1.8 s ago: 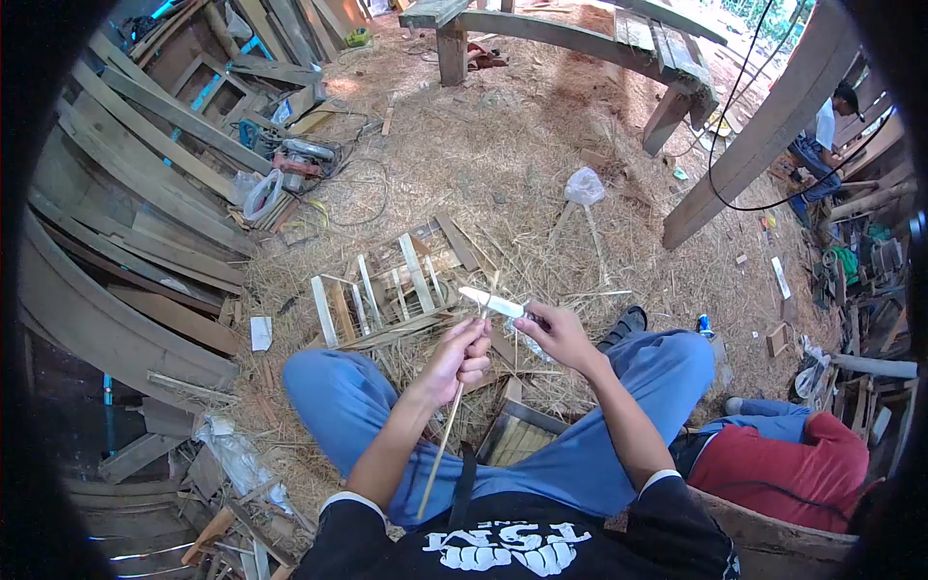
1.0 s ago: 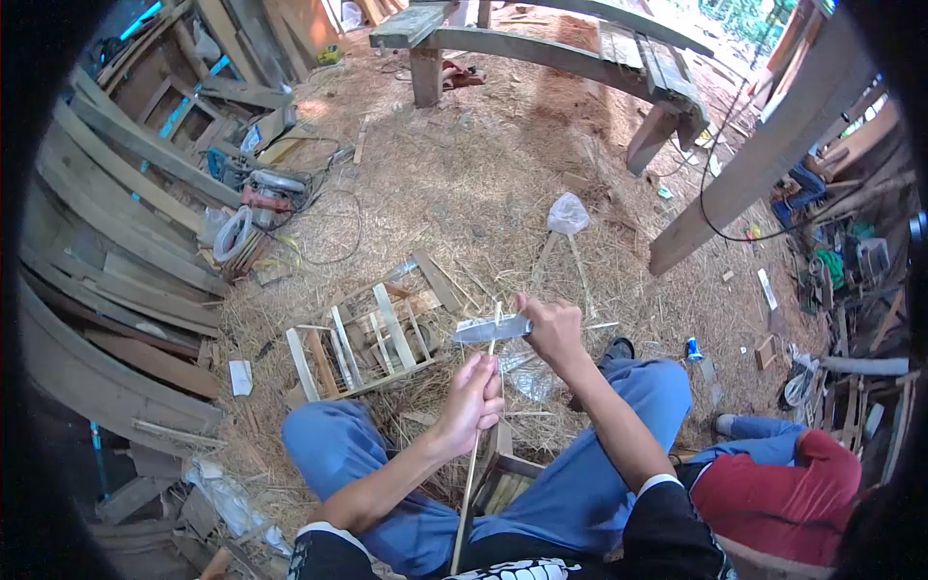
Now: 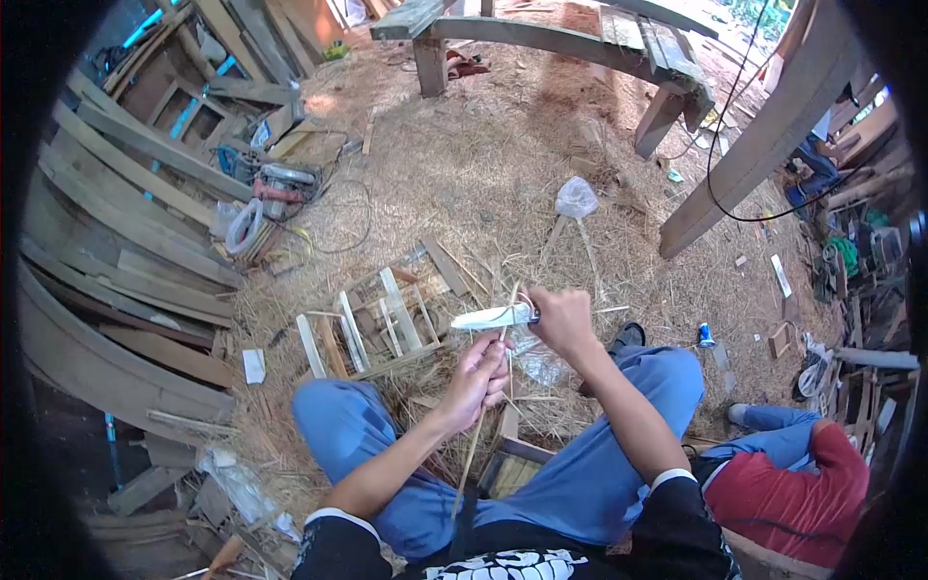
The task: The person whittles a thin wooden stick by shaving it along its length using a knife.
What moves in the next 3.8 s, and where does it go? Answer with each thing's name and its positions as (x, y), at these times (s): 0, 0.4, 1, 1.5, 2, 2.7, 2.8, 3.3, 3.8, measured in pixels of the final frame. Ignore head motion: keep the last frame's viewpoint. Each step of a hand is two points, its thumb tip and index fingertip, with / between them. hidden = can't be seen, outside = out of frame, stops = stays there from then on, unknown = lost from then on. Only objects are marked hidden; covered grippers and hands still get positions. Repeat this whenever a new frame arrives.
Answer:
knife with steel blade and dark handle: (508, 315) (607, 232) (488, 328) (573, 245) (481, 337) (519, 308) (591, 258) (491, 343) (506, 327)
thin wooden stick: (484, 403) (444, 416) (464, 404) (479, 423) (453, 405) (471, 423) (476, 429) (469, 406) (471, 431)
left hand: (501, 346)/(510, 350) (459, 361)/(474, 368) (476, 345)/(488, 352) (507, 388)/(516, 397) (458, 351)/(471, 360) (483, 360)/(495, 371) (489, 375)/(495, 388) (476, 347)/(487, 362) (487, 364)/(492, 380)
right hand: (522, 303)/(532, 307) (614, 253)/(618, 256) (510, 325)/(505, 317) (579, 259)/(577, 253) (501, 337)/(497, 327) (538, 305)/(538, 302) (598, 275)/(597, 270) (509, 340)/(504, 330) (525, 309)/(535, 315)

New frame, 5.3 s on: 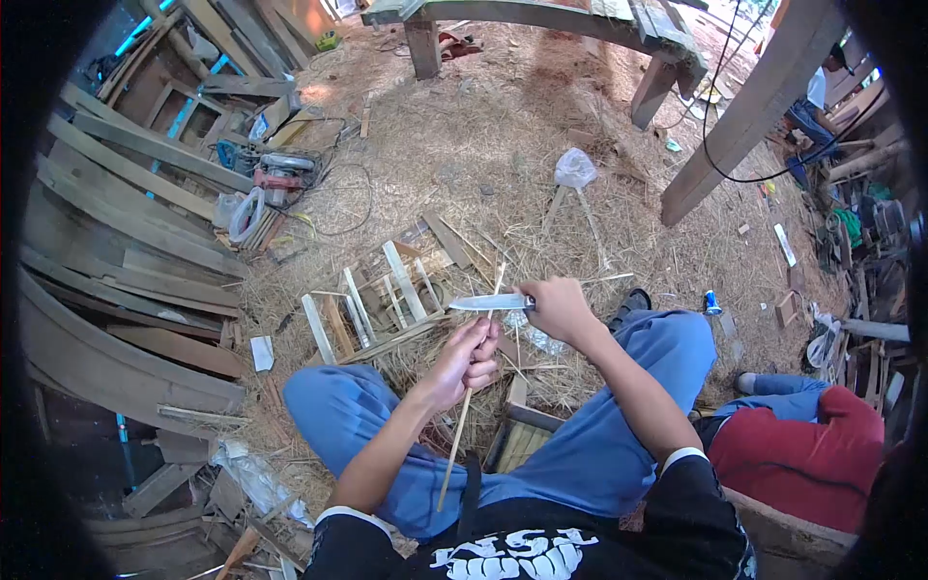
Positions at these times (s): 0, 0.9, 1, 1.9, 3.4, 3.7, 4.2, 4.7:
knife with steel blade and dark handle: (505, 302) (511, 294) (497, 306) (510, 294) (495, 294) (525, 279) stops
thin wooden stick: (470, 387) (472, 379) (468, 380) (464, 368) (466, 379) (453, 385) (464, 380) (461, 382)
left hand: (485, 320)/(492, 337) (481, 320)/(498, 315) (478, 322)/(493, 322) (463, 319)/(477, 318) (478, 340)/(486, 353) (468, 343)/(475, 359) (481, 343)/(487, 358) (481, 344)/(488, 357)
right hand: (527, 307)/(523, 295) (521, 300)/(520, 297) (517, 313)/(511, 305) (528, 299)/(517, 282) (514, 291)/(509, 283) (541, 269)/(546, 268) (544, 278)/(535, 271) (550, 269)/(540, 266)

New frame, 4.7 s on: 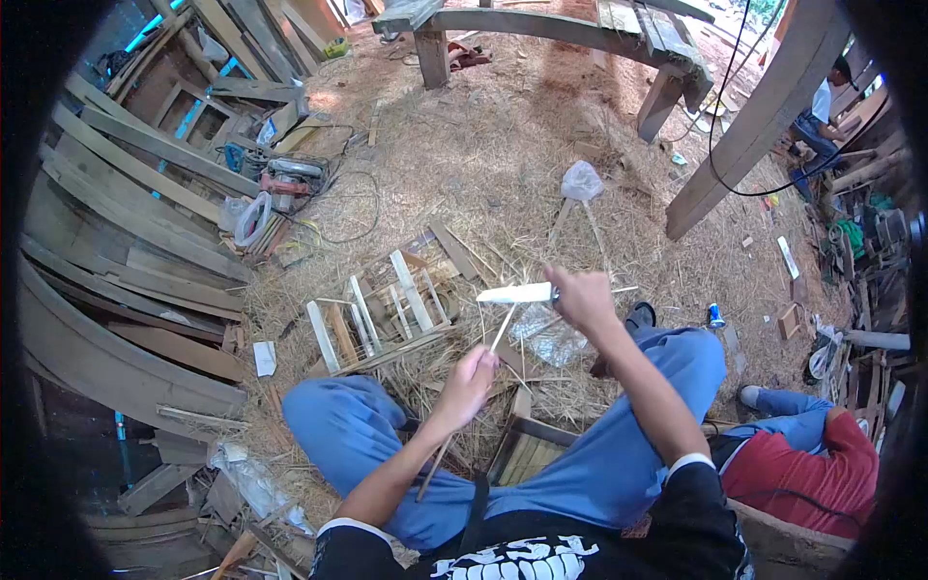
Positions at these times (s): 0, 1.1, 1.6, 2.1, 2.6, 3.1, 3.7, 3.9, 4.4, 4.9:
knife with steel blade and dark handle: (531, 293) (532, 295) (509, 329) (522, 313) (531, 296) (566, 268) (552, 280) (534, 294) (547, 272) (495, 319)
thin wooden stick: (468, 393) (468, 398) (479, 390) (478, 397) (471, 401) (470, 395) (463, 374) (475, 375) (508, 346) (488, 333)
left hand: (490, 356)/(496, 369) (490, 364)/(495, 378) (494, 358)/(500, 371) (498, 358)/(500, 371) (491, 353)/(496, 368) (486, 356)/(491, 372) (468, 335)/(479, 346) (482, 334)/(491, 345) (507, 351)/(517, 354) (485, 337)/(489, 319)
right hand: (559, 282)/(549, 279) (555, 287)/(549, 279) (534, 319)/(525, 313) (547, 303)/(541, 297) (550, 296)/(549, 293) (576, 284)/(569, 271) (551, 293)/(559, 290) (524, 310)/(528, 307) (533, 291)/(538, 299) (514, 334)/(513, 328)

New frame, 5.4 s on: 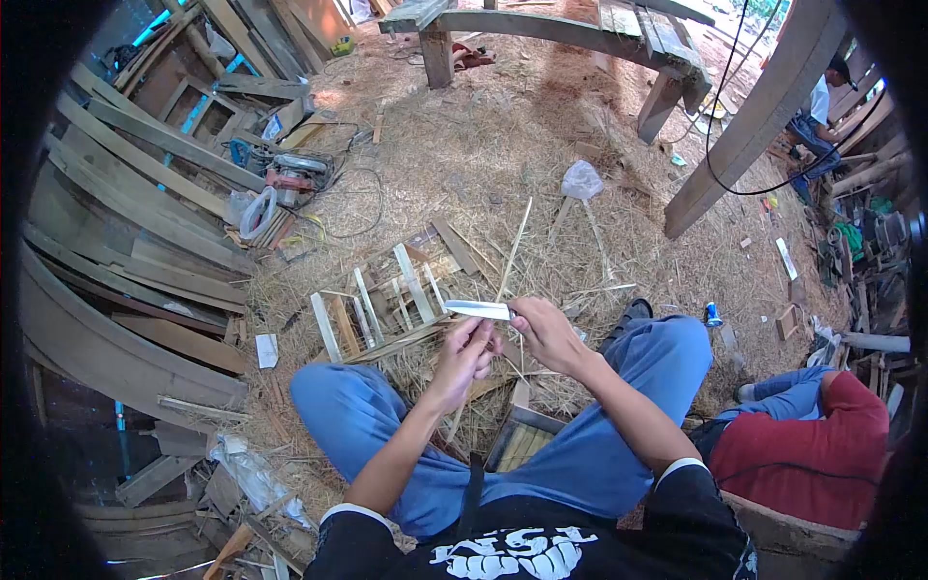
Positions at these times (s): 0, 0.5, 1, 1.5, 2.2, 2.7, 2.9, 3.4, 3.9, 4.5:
knife with steel blade and dark handle: (494, 310) (492, 306) (492, 325) (568, 244) (498, 302) (511, 308) (600, 223) (570, 246) (500, 305) (496, 299)
thin wooden stick: (490, 319) (489, 315) (488, 337) (480, 345) (488, 324) (495, 332) (490, 381) (474, 322) (493, 328) (477, 332)
left hand: (489, 326)/(500, 321) (484, 315)/(495, 324) (487, 331)/(492, 349) (478, 336)/(487, 353) (487, 317)/(492, 335) (500, 324)/(509, 329) (500, 356)/(503, 366) (473, 310)/(485, 321) (496, 309)/(507, 317) (483, 316)/(489, 326)
right hand: (513, 321)/(510, 308) (510, 317)/(509, 303) (507, 334)/(512, 320) (583, 257)/(589, 261) (516, 313)/(519, 306) (532, 309)/(541, 300) (607, 253)/(608, 259) (581, 258)/(584, 268) (517, 312)/(524, 305) (511, 307)/(526, 296)

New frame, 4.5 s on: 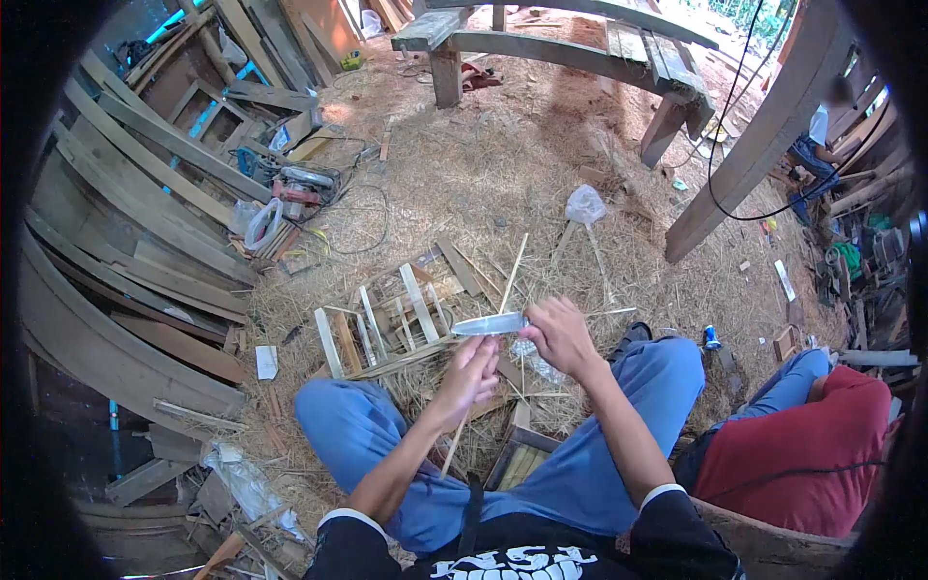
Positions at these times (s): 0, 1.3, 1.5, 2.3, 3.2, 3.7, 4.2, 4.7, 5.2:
knife with steel blade and dark handle: (505, 323) (600, 271) (568, 293) (542, 312) (515, 321) (526, 318) (492, 337) (501, 320) (526, 296)
thin wooden stick: (486, 355) (455, 373) (461, 362) (500, 388) (455, 255) (489, 264) (521, 272) (501, 290) (496, 301)
left hand: (492, 339)/(498, 349) (459, 360)/(460, 379) (463, 349)/(467, 366) (522, 355)/(530, 369) (507, 336)/(515, 334) (482, 331)/(492, 340) (492, 344)/(501, 352) (486, 348)/(495, 357) (469, 359)/(486, 372)
right hand: (519, 332)/(534, 320) (604, 291)/(617, 297) (575, 310)/(589, 311) (567, 324)/(561, 303) (507, 350)/(511, 352) (537, 334)/(534, 334) (507, 348)/(510, 333) (512, 329)/(522, 316) (539, 311)/(553, 303)

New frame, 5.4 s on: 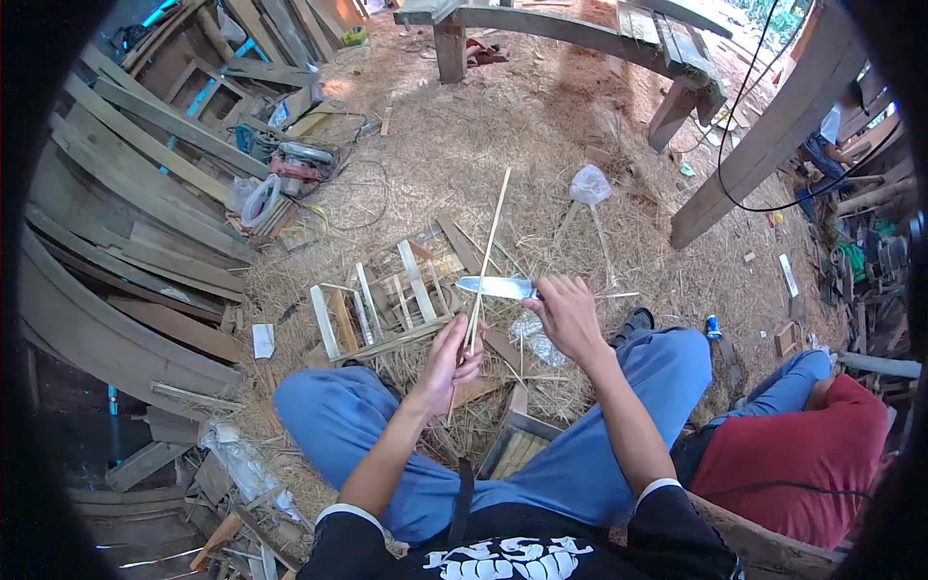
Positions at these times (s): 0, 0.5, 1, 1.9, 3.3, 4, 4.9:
knife with steel blade and dark handle: (512, 289) (542, 289) (529, 295) (506, 306) (520, 289) (493, 312) (485, 327)
thin wooden stick: (478, 296) (506, 308) (482, 323) (502, 320) (494, 296) (499, 288) (502, 274)
left hand: (461, 319)/(483, 331) (497, 321)/(503, 338) (474, 327)/(491, 338) (499, 332)/(505, 342) (489, 308)/(499, 319) (494, 318)/(503, 326) (493, 328)/(500, 337)
right hand: (526, 302)/(543, 294) (554, 298)/(567, 291) (579, 289)/(581, 294) (524, 321)/(531, 304) (536, 304)/(544, 292) (514, 326)/(518, 308) (507, 338)/(509, 322)

